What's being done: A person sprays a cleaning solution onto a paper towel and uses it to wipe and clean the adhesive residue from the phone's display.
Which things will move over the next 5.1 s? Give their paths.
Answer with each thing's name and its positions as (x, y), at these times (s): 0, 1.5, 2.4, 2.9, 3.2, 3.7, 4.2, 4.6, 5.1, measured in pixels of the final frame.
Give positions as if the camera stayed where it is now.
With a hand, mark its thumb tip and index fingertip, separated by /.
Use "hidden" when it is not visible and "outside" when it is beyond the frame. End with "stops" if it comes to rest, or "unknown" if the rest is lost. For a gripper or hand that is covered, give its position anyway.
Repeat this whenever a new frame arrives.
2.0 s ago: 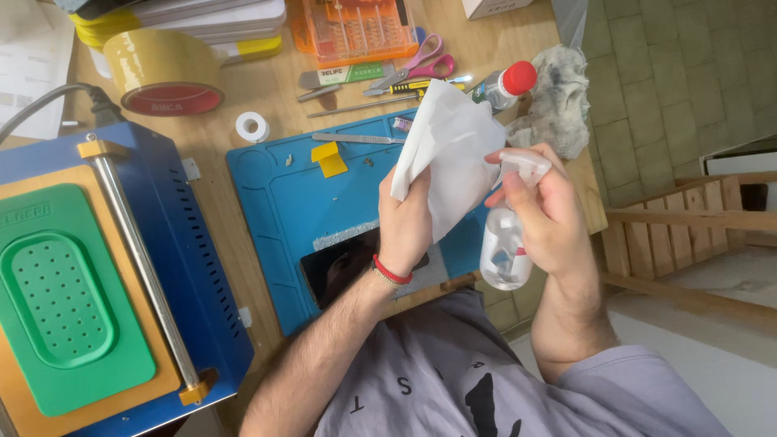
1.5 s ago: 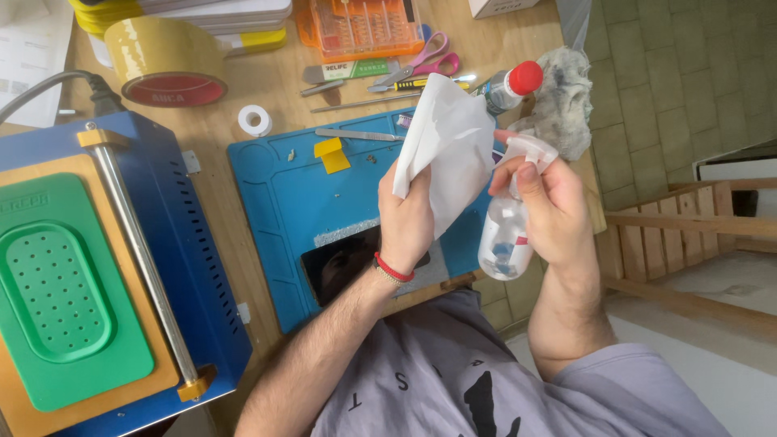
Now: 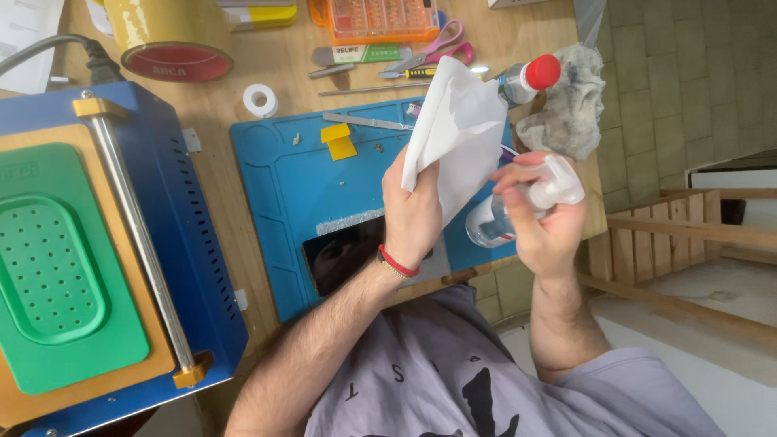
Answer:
white paper towel: (456, 134) (457, 130) (456, 139) (454, 137) (502, 175) (497, 196) (537, 235) (515, 280) (484, 278)
clear spray bottle: (516, 209) (507, 220) (658, 77) (595, 48) (551, 28) (551, 28) (551, 28) hidden hidden
black phone: (352, 251) (352, 251) (352, 251) (352, 251) (352, 251) (352, 251) (352, 251) (352, 251) (372, 246)
left hand: (423, 157)/(431, 133) (423, 159)/(429, 134) (427, 152)/(432, 171) (425, 143)/(443, 143) (471, 172)/(468, 187) (479, 172)/(463, 164) (524, 263)/(518, 218) (492, 310)/(462, 229) (370, 277)/(340, 216)
right hand: (505, 186)/(517, 164) (511, 180)/(477, 198) (758, 37)/outside unknown

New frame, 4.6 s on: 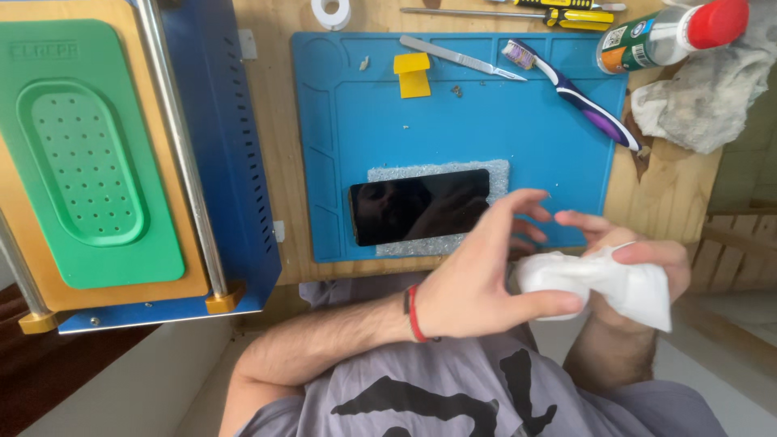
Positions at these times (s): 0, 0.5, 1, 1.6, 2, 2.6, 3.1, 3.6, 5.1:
white paper towel: (597, 284) (548, 267) (530, 250) (600, 214) (466, 184) (445, 154) (410, 185) (433, 183) (386, 230)
black phone: (420, 208) (435, 205) (440, 190) (466, 159) (422, 173) (401, 179) (451, 142) (436, 158) (419, 170)
bubble wrap pad: (437, 169) (437, 169) (460, 140) (446, 124) (411, 145) stops
left hand: (567, 316)/(547, 209) (421, 236)/(406, 162) (420, 219)/(412, 149) (448, 197)/(440, 134) (416, 223)/(357, 167) (407, 221)/(343, 175) (408, 226)/(343, 177) (383, 253)/(364, 251) (393, 227)/(327, 179)
right hand: (594, 296)/(618, 259) (531, 273)/(524, 229) (508, 251)/(512, 212) (575, 209)/(603, 173) (514, 173)/(476, 159) (465, 177)/(451, 136) (447, 182)/(427, 152) (463, 184)/(447, 152) (402, 217)/(383, 218)

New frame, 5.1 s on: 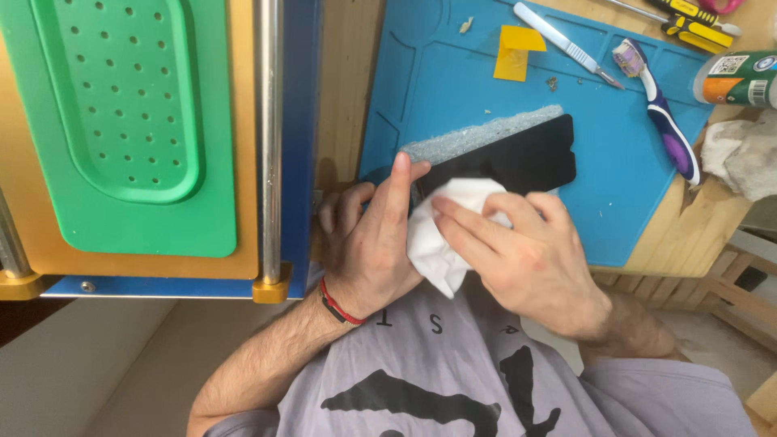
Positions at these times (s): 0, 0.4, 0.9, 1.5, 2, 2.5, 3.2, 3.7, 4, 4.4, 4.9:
white paper towel: (447, 228) (440, 209) (468, 191) (471, 239) (499, 240) (571, 236) (550, 211) (548, 175) (543, 185) (546, 184) (542, 227)
black phone: (498, 168) (500, 161) (520, 148) (509, 168) (521, 170) (539, 167) (508, 169) (497, 168) (494, 167) (506, 161) (523, 173)
left hand: (446, 223)/(395, 159) (443, 219)/(387, 158) (445, 231)/(381, 161) (447, 229)/(425, 169) (470, 232)/(448, 171) (503, 202)/(527, 143) (488, 206)/(511, 162) (488, 221)/(502, 173) (484, 221)/(499, 171) (489, 218)/(503, 164) (493, 214)/(504, 165)
right hand: (470, 218)/(443, 214) (459, 212)/(434, 198) (503, 216)/(467, 172) (513, 251)/(481, 228) (546, 243)/(523, 227) (599, 237)/(588, 212) (577, 234)/(556, 183) (576, 183)/(565, 152) (580, 207)/(556, 153) (575, 218)/(551, 147) (587, 252)/(559, 234)

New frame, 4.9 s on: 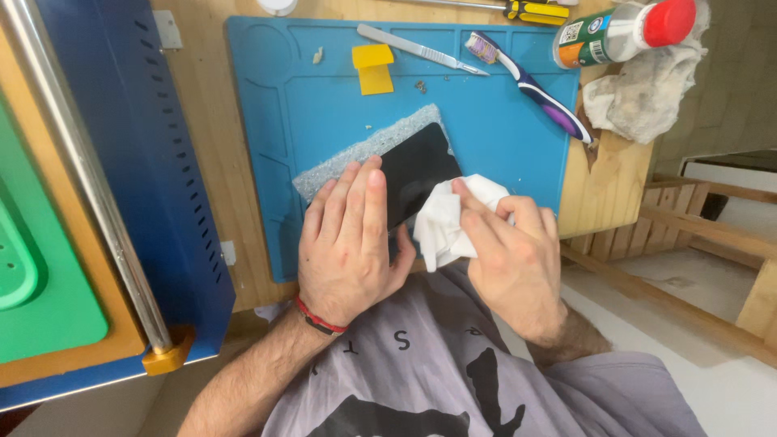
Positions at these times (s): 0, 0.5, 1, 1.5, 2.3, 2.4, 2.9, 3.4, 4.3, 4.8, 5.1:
white paper towel: (452, 218) (426, 159) (380, 208) (346, 223) (367, 203) (363, 198) (363, 194) (394, 163) (432, 187) (376, 235) (380, 236)
black phone: (407, 176) (387, 185) (393, 160) (387, 172) (397, 156) (399, 152) (411, 151) (356, 210) (377, 185) (389, 175) (388, 176)
left hand: (396, 220)/(378, 175) (388, 224)/(372, 171) (367, 248)/(306, 194) (360, 259)/(279, 206) (366, 261)/(282, 214) (356, 247)/(278, 215) (362, 248)/(276, 212) (360, 243)/(268, 215) (365, 239)/(291, 209) (358, 245)/(299, 208) (360, 248)/(301, 209)
right hand: (498, 231)/(468, 221) (452, 169)/(420, 155) (409, 207)/(385, 191) (385, 226)/(355, 210) (394, 239)/(355, 206) (402, 233)/(370, 195) (399, 233)/(363, 181) (415, 212)/(379, 160) (443, 217)/(409, 194) (425, 243)/(393, 232) (425, 246)/(397, 242)

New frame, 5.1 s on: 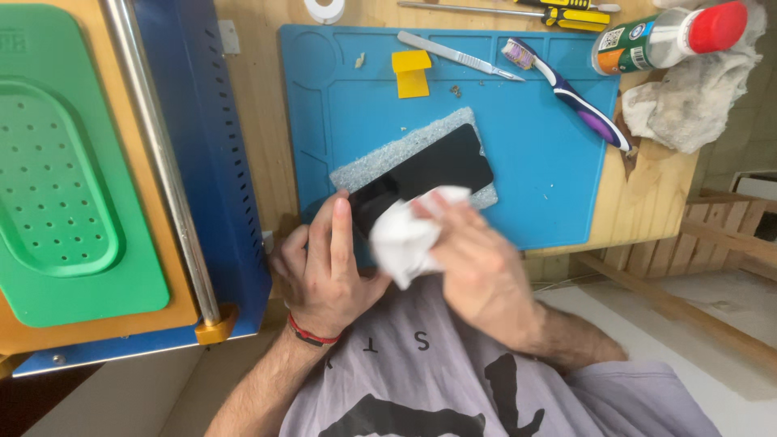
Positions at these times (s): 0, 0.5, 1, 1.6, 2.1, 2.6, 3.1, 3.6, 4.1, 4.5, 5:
white paper towel: (410, 234) (442, 233) (477, 186) (455, 150) (376, 235) (386, 199) (385, 202) (382, 246) (393, 195) (370, 221) (373, 210)
black phone: (421, 177) (418, 184) (415, 186) (400, 204) (412, 183) (442, 162) (442, 159) (407, 184) (436, 164) (424, 169) (432, 165)
left hand: (391, 244)/(338, 203) (396, 236)/(347, 200) (395, 234)/(369, 200) (394, 237)/(348, 200) (364, 235)/(329, 209) (389, 241)/(320, 205) (388, 244)/(321, 207) (356, 233)/(340, 209) (387, 239)/(330, 203) (395, 244)/(327, 202) (388, 241)/(326, 203)
right hand: (453, 247)/(426, 241) (491, 242)/(449, 215) (518, 217)/(477, 174) (494, 193)/(455, 139) (414, 259)/(373, 242) (426, 225)/(380, 189) (413, 232)/(378, 191) (413, 262)/(370, 239) (423, 230)/(388, 186) (412, 233)/(381, 208) (412, 235)/(376, 202)

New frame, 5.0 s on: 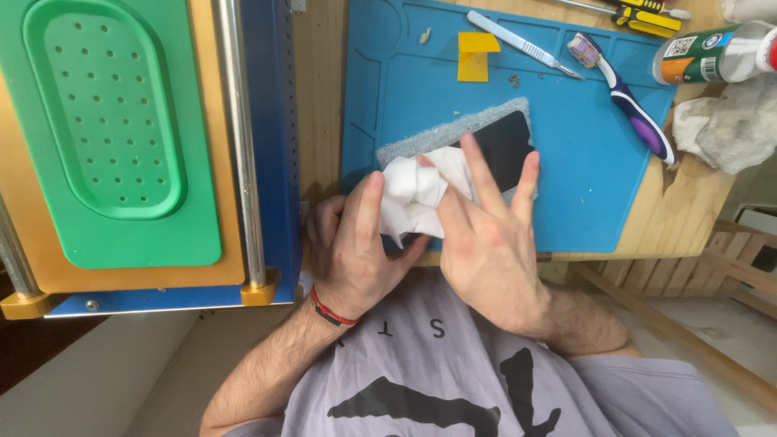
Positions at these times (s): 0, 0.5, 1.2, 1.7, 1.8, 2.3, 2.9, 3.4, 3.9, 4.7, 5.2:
white paper towel: (420, 192) (414, 218) (503, 142) (499, 210) (502, 201) (450, 230) (417, 237) (416, 235) (468, 155) (417, 227) (499, 163)
black phone: (486, 153) (469, 161) (446, 188) (468, 168) (466, 167) (466, 164) (470, 164) (470, 165) (421, 202) (473, 161) (447, 180)
left hand: (424, 226)/(374, 178) (424, 228)/(375, 177) (428, 223)/(375, 172) (433, 223)/(397, 180) (437, 217)/(417, 184) (415, 232)/(381, 174) (417, 217)/(370, 173) stops
right hand: (457, 221)/(425, 184) (455, 231)/(417, 189) (517, 201)/(497, 170) (535, 252)/(506, 206) (551, 241)/(519, 215) (501, 253)/(462, 214) (458, 252)/(432, 251) (462, 265)/(441, 270) (487, 206)/(469, 190) (459, 244)/(436, 216) (540, 211)/(516, 196)

